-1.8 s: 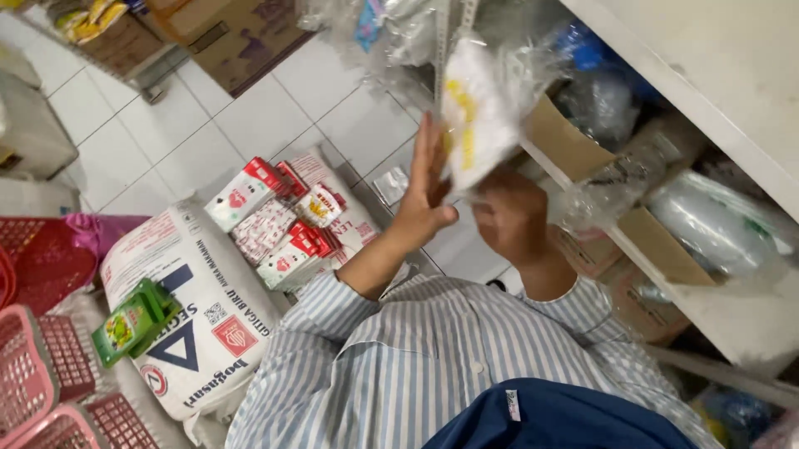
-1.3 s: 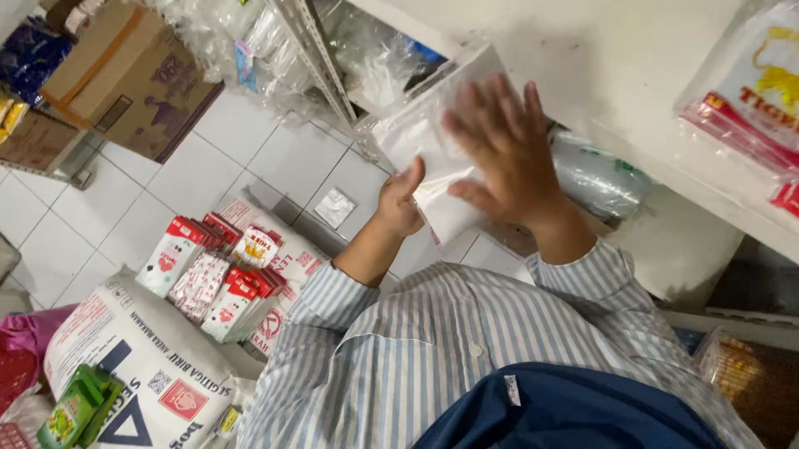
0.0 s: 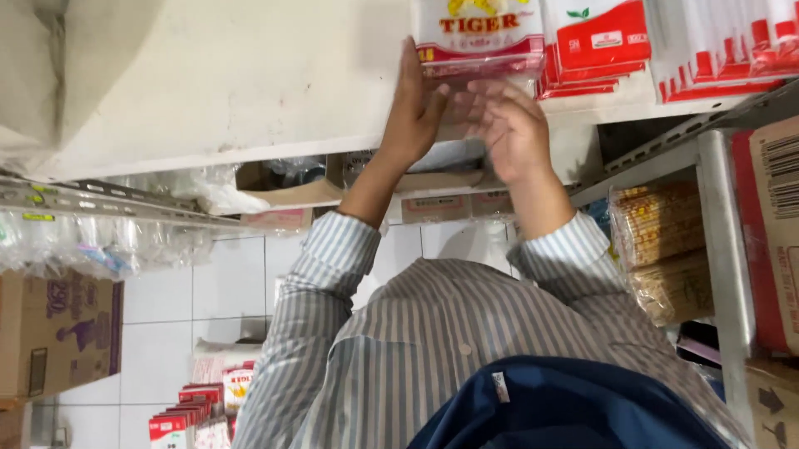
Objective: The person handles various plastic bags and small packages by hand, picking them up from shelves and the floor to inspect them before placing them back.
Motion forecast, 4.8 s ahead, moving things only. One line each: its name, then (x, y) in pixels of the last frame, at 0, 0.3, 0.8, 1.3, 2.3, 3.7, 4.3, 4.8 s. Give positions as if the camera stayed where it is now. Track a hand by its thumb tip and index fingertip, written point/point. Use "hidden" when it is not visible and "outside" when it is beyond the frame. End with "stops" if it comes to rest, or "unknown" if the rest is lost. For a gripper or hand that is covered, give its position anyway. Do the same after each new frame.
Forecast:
Tiger plastic bag pack: (238, 387) (238, 387) (238, 387) (238, 387) outside (155, 441) (208, 392) (255, 353)
left hand: (442, 92)/(411, 43) (449, 110)/(401, 53) (305, 251)/(243, 241) outside outside outside/(178, 423) (184, 416)/(191, 383) (235, 352)/(223, 333)
right hand: (491, 101)/(473, 89) (486, 112)/(478, 103) (320, 233)/(307, 238) (279, 425)/(271, 426) (277, 448)/(280, 441) outside (224, 369)/(207, 342) (264, 342)/(255, 320)

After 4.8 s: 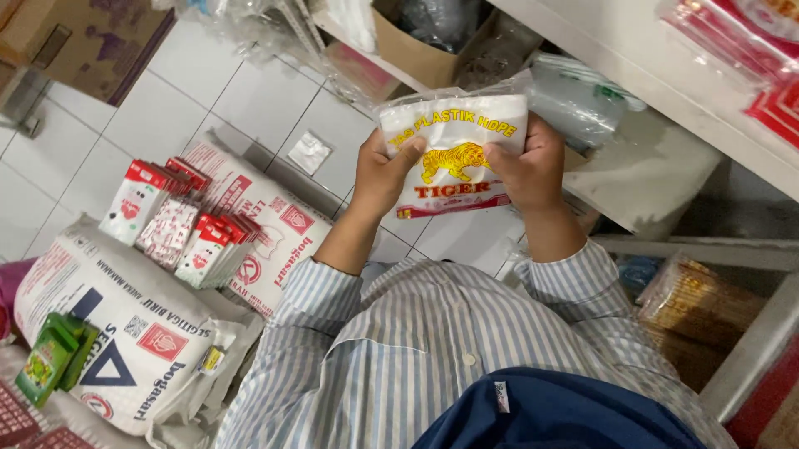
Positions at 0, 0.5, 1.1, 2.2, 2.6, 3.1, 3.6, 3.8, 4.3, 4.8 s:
Tiger plastic bag pack: (454, 155) (591, 158) (568, 163) outside outside outside outside stops
left hand: (422, 142)/(412, 118) (512, 155)/(551, 166) (534, 146)/(555, 133) outside outside outside (553, 103)/(509, 33) (419, 137)/(358, 97) (203, 395)/(178, 389) outside
right hand: (489, 144)/(490, 116) (506, 251)/(524, 194) (555, 226)/(582, 187) outside outside outside (645, 129)/(639, 123) (531, 145)/(521, 142) (280, 252)/(270, 252) (262, 336)/(260, 333)

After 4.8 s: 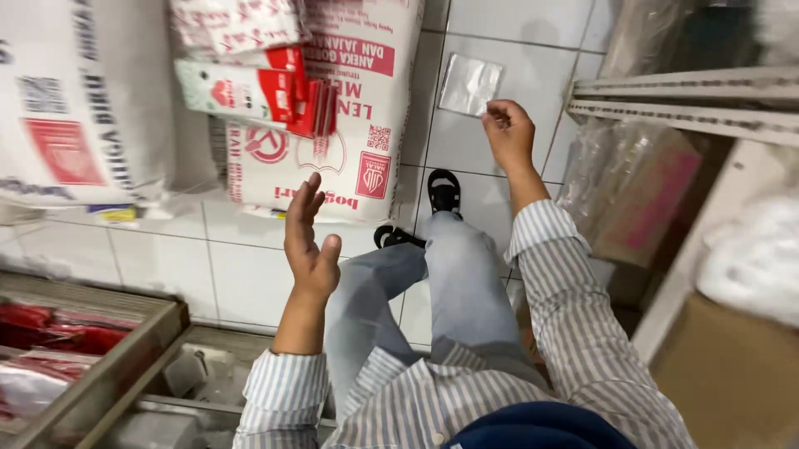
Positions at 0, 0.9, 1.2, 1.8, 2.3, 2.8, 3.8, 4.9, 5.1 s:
Tiger plastic bag pack: (471, 85) (506, 90) (519, 217) (687, 443) outside outside outside outside outside
left hand: (337, 232)/(306, 180) (395, 162)/(391, 144) (430, 169)/(503, 179) outside/(644, 425) outside outside outside outside outside
right hand: (486, 117)/(491, 108) (494, 105)/(501, 101) (577, 229)/(585, 225) outside outside outside outside outside outside

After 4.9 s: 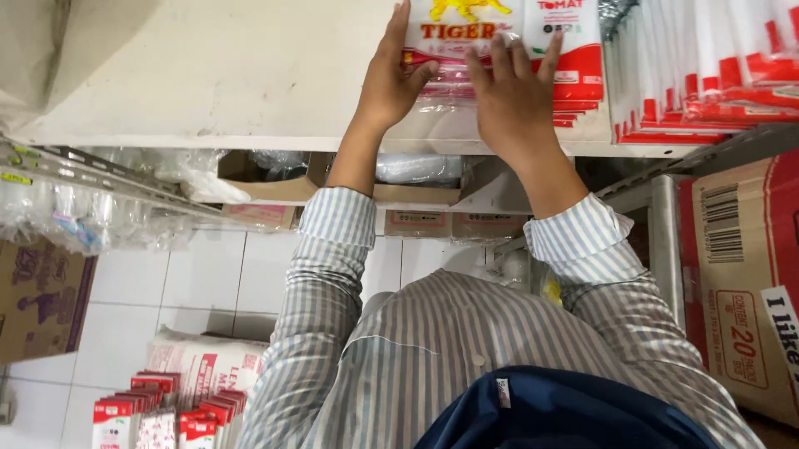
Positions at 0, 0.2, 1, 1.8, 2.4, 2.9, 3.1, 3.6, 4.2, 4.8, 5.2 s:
white Tataka pack with red print: (156, 433) (156, 433) (156, 433) (156, 433) (156, 433) outside outside outside (197, 386) (240, 389) (264, 367)
left hand: (436, 66)/outside (438, 87)/(388, 14) outside outside outside outside outside outside (168, 409)/(181, 376) (211, 391)/(262, 361) (291, 353)/(285, 321)
right hand: (485, 90)/(477, 51) (469, 112)/(456, 73) (268, 423)/(237, 430) outside outside outside outside outside (223, 400)/(218, 380) outside/(208, 425) (273, 435)/(267, 385)

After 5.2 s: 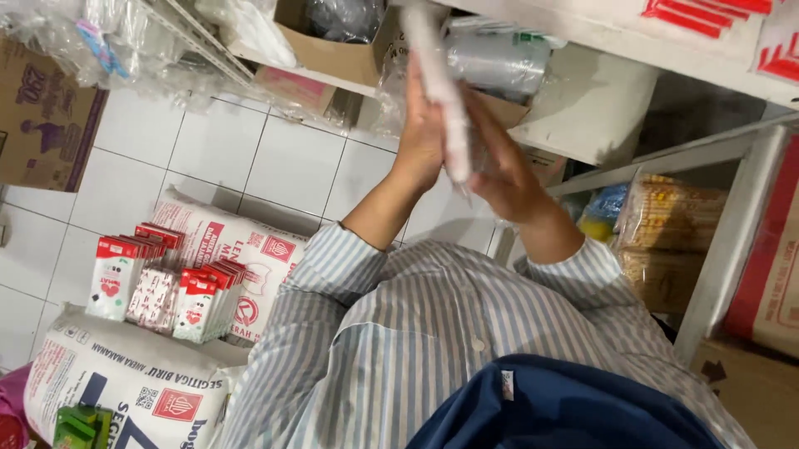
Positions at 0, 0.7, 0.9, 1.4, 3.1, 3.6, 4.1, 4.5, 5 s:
white Tataka pack with red print: (439, 94) outside outside outside hidden hidden hidden hidden hidden
left hand: (466, 101)/(449, 70) outside outside outside (372, 50)/(363, 11) (350, 68)/(338, 32) (351, 83)/(339, 48) (276, 191)/(266, 170) outside
right hand: (466, 168)/(474, 89) (513, 22)/outside (501, 7)/outside outside unknown

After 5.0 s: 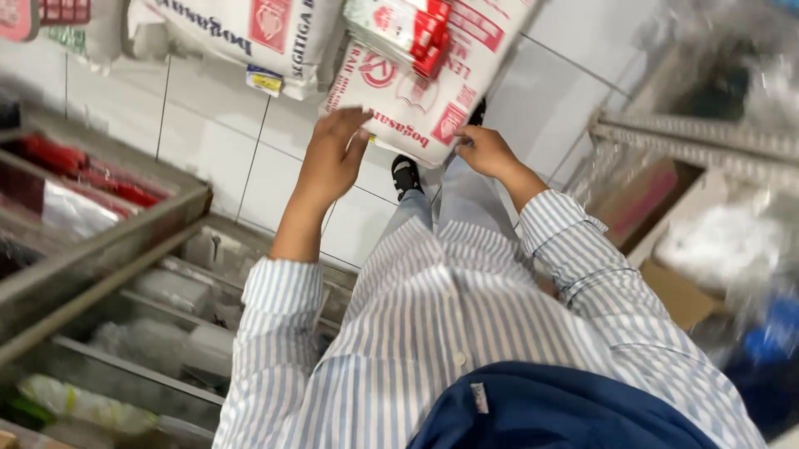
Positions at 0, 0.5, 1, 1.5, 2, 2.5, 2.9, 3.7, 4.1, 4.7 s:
white Tataka pack with red print: (662, 65) (662, 65) outside outside (530, 37) (668, 220) (774, 307) (766, 365) outside outside
left hand: (367, 136)/(372, 116) (320, 138)/(316, 125) (326, 120)/(323, 109) (374, 109)/(379, 105) (517, 59)/(527, 29) (663, 259)/(687, 242) (695, 386)/(792, 333) outside outside outside
right hand: (460, 149)/(458, 132) outside outside outside (577, 128)/(615, 94) (747, 329)/outside (706, 382)/(738, 393) outside outside outside

